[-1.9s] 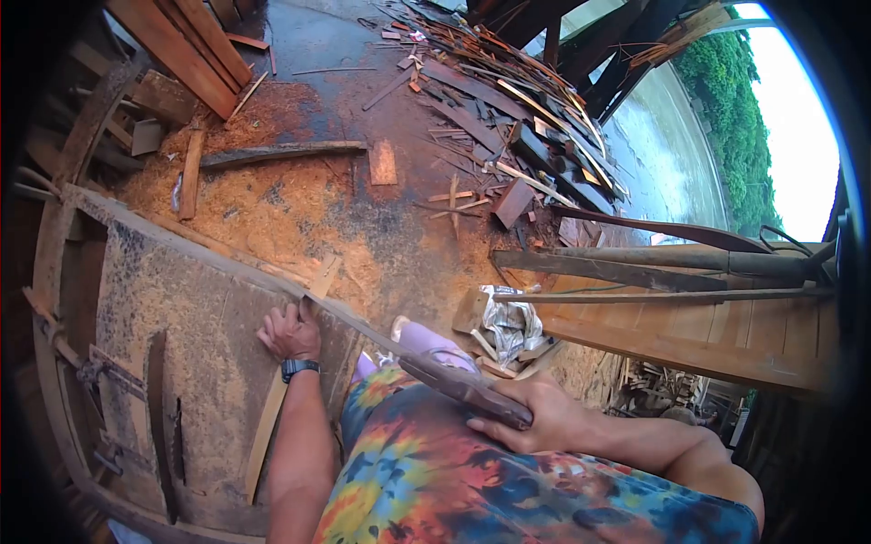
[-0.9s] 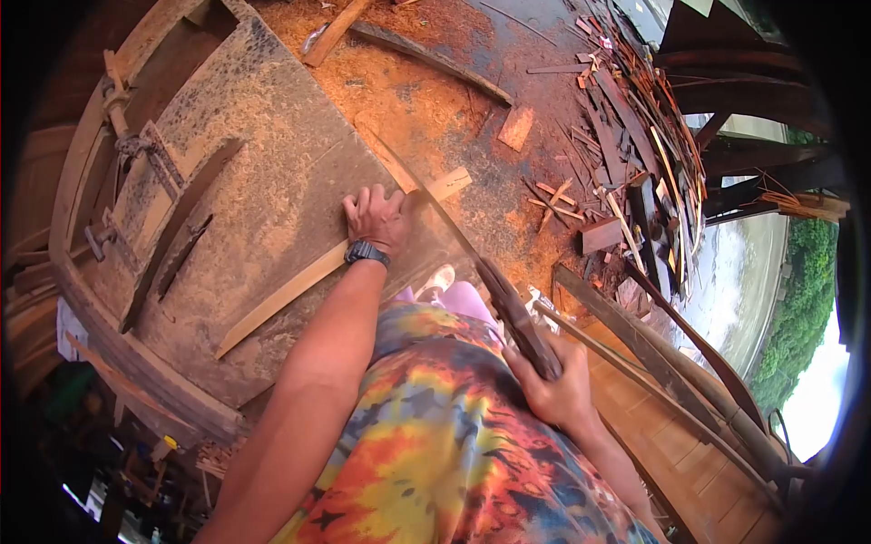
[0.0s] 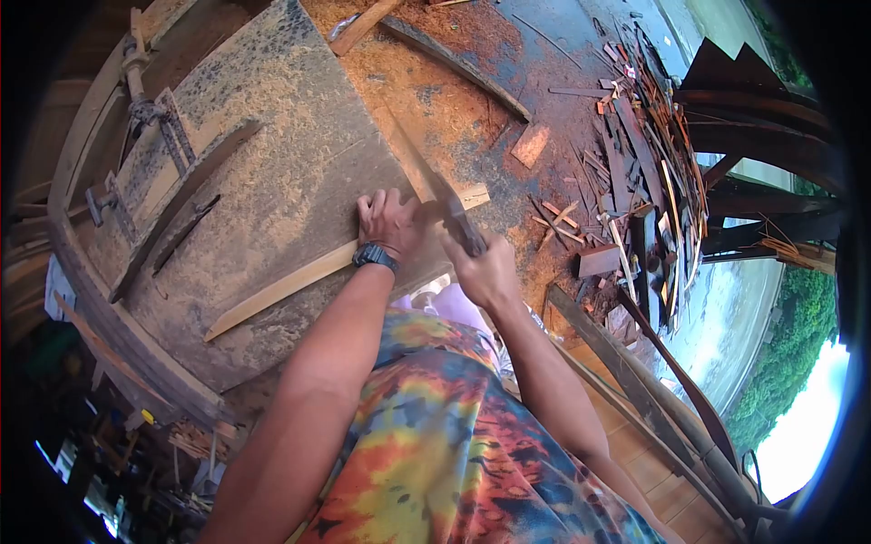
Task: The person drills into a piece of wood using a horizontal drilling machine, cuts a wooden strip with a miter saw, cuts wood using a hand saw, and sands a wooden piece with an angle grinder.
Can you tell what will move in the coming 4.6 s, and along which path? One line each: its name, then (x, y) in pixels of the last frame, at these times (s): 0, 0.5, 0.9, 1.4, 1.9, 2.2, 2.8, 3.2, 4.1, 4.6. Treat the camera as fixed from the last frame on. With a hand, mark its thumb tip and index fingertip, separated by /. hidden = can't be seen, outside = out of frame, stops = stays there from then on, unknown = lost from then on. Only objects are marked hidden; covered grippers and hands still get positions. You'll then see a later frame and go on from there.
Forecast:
hand saw with dark wooden handle: (433, 184) (432, 194) (470, 273) (488, 286) (492, 285) (461, 216) (526, 289) (527, 288) (545, 365) (413, 392)
curved pale wooden strip: (343, 256) (342, 255) (341, 256) (345, 256) (346, 256) (344, 258) (343, 262) (349, 259) (301, 278) (269, 355)
left hand: (425, 203)/(413, 209) (426, 205)/(412, 210) (425, 202)/(412, 207) (428, 202)/(413, 207) (428, 202)/(414, 208) (425, 203)/(414, 207) (427, 201)/(411, 204) (427, 200)/(411, 203) (292, 295)/(268, 282) (262, 376)/(282, 371)
right hand: (453, 251)/(471, 263) (464, 275)/(481, 285) (515, 382)/(522, 373) (519, 386)/(528, 384) (521, 396)/(532, 400) (466, 277)/(483, 290) (495, 346)/(502, 340) (493, 333)/(497, 324) (549, 383)/(549, 385) (427, 377)/(438, 371)

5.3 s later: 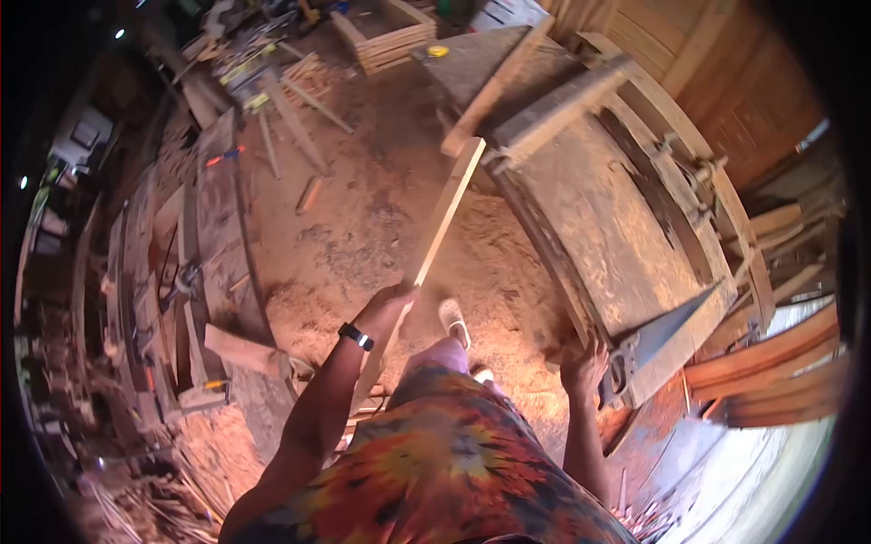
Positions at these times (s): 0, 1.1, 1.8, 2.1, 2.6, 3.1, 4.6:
curved pale wooden strip: (423, 261) (215, 237) (264, 231) (257, 237) (250, 239) (246, 241) (274, 230)
left hand: (414, 283)/(416, 293) (234, 205)/(247, 202) (268, 236)/(277, 242) (278, 240)/(280, 244) (304, 309)/(315, 313) (294, 307)/(304, 310) (321, 310)/(335, 314)
right hand: (570, 347)/(591, 328) (275, 221)/(261, 192) (301, 209)/(306, 202) (291, 213)/(297, 207) (283, 217)/(289, 209) (282, 219)/(285, 211) (311, 206)/(318, 196)

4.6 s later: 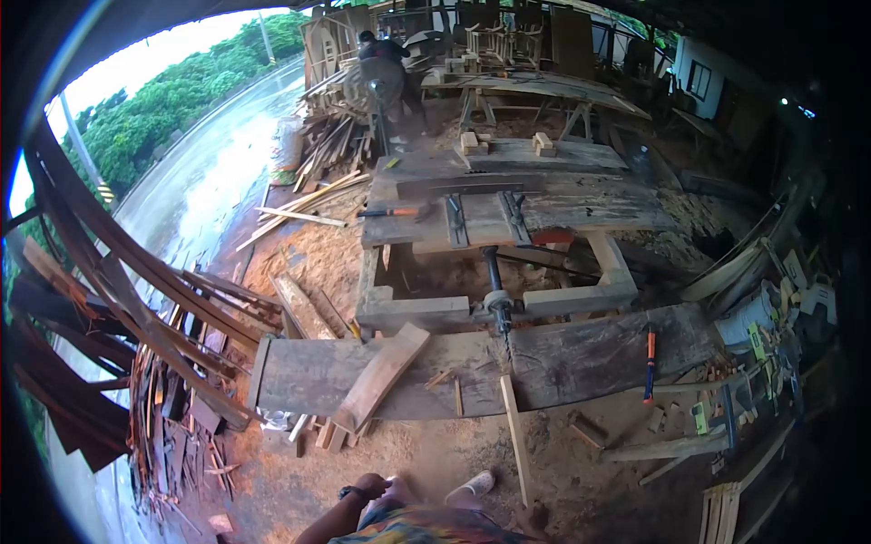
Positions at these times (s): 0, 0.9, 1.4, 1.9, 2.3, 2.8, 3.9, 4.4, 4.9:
curved pale wooden strip: (517, 442) (272, 426) (191, 444) (207, 455) (194, 414) (189, 327) (229, 213) (276, 172) (316, 143)
left hand: (391, 479)/(385, 486) (314, 452)/(313, 444) (219, 461)/(219, 466) (215, 477)/(215, 484) (192, 439)/(193, 445) (188, 339)/(191, 344) (234, 201)/(233, 203) (291, 218)/(289, 220) (315, 148)/(315, 153)
right hand: (515, 500)/(528, 506) (348, 481)/(358, 460) (362, 449)/(366, 436) (297, 416)/(299, 400) (301, 411)/(311, 386) (306, 400)/(320, 375) (297, 395)/(323, 384) (300, 347)/(320, 351) (332, 213)/(345, 215)

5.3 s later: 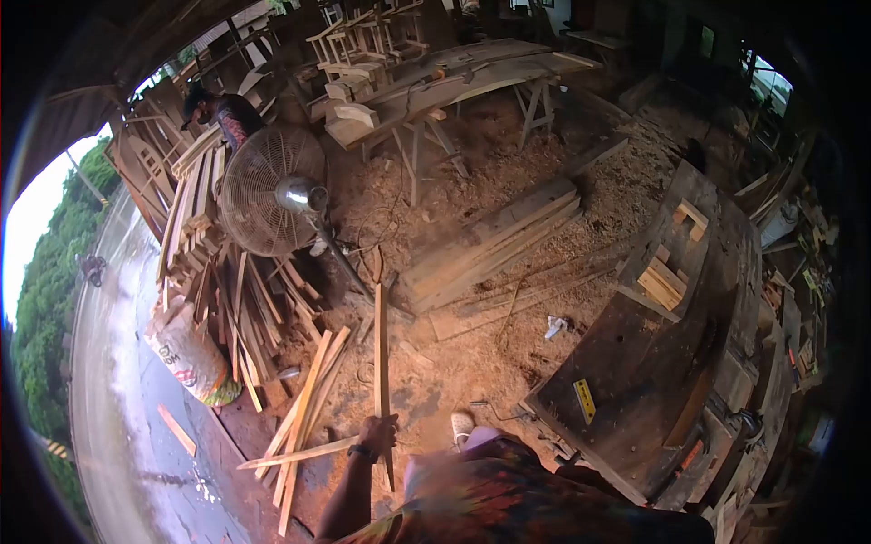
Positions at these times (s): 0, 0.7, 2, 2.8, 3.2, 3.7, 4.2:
curved pale wooden strip: (382, 388) (414, 214) (470, 105) (460, 83) (452, 71) (407, 83) (465, 91)
left hand: (395, 410)/(393, 419) (425, 237)/(418, 245) (485, 121)/(486, 126) (475, 98)/(474, 104) (468, 78)/(469, 83) (442, 87)/(449, 91) (476, 89)/(482, 92)
right hand: (545, 473)/(545, 460) (544, 309)/(552, 306) (618, 178)/(618, 182) (562, 151)/(564, 154) (520, 98)/(521, 100) (428, 83)/(428, 88) (427, 75)/(431, 81)

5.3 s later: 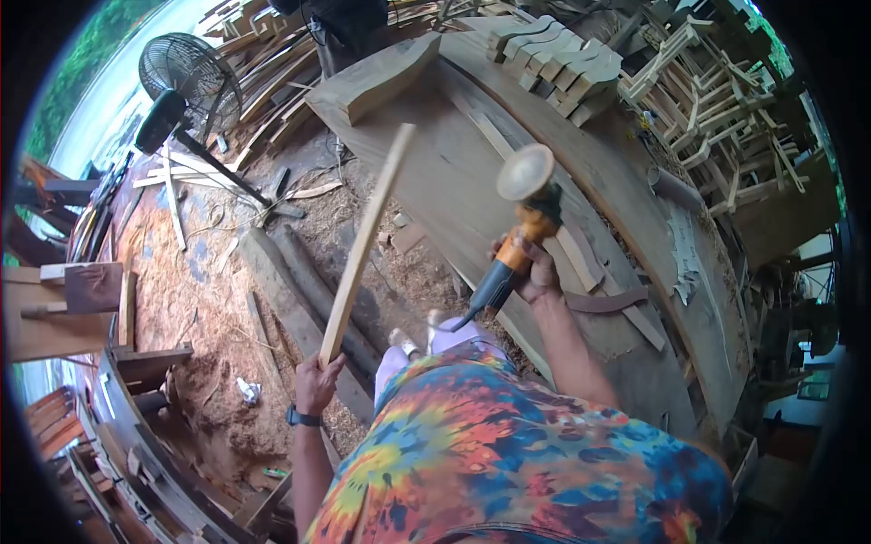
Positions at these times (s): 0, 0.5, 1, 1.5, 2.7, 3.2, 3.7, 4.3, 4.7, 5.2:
curved pale wooden strip: (357, 265) (349, 240) (313, 356) (314, 395) (352, 421) (352, 405) (348, 417) (348, 417) (352, 405) (355, 411)
orange and black angle grinder: (521, 242) (527, 238) (386, 239) (324, 267) (390, 391) (375, 386) (356, 378) (343, 361) (356, 388) (356, 398)
left hand: (342, 353)/(337, 361) (364, 344)/(361, 343) (346, 392)/(345, 405) (348, 419)/(351, 432) (385, 442)/(381, 445) (383, 441)/(379, 441) (377, 402)/(370, 387) (378, 414)/(369, 421) (383, 429)/(378, 436) (383, 430)/(379, 436)
right hand: (524, 236)/(515, 228) (536, 227)/(513, 211) (382, 219)/(369, 218) (315, 256)/(314, 255) (380, 383)/(381, 379) (369, 383)/(371, 377) (348, 365)/(351, 364) (346, 370)/(349, 358) (365, 390)/(358, 376) (366, 398)/(360, 386)

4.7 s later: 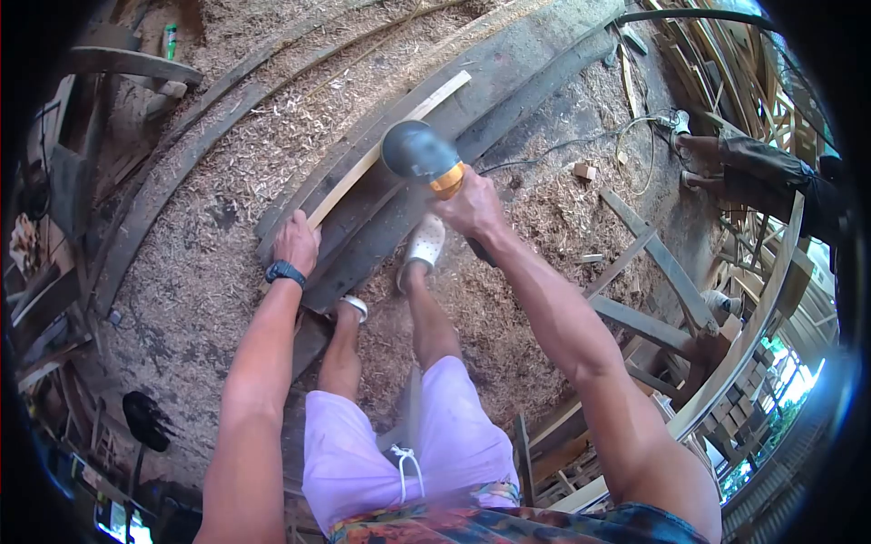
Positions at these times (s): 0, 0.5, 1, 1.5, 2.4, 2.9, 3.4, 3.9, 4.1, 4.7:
orange and black angle grinder: (441, 177) (415, 180) (456, 146) (494, 107) (422, 149) (483, 126) (507, 134) (414, 193) (446, 158) (455, 146)
right hand: (435, 196)/(456, 175) (418, 202)/(437, 180) (456, 165)/(472, 145) (483, 124)/(500, 115) (429, 168)/(445, 149) (480, 142)/(492, 123) (497, 153)/(512, 135) (420, 213)/(436, 193) (441, 179)/(459, 162) (448, 165)/(467, 148)

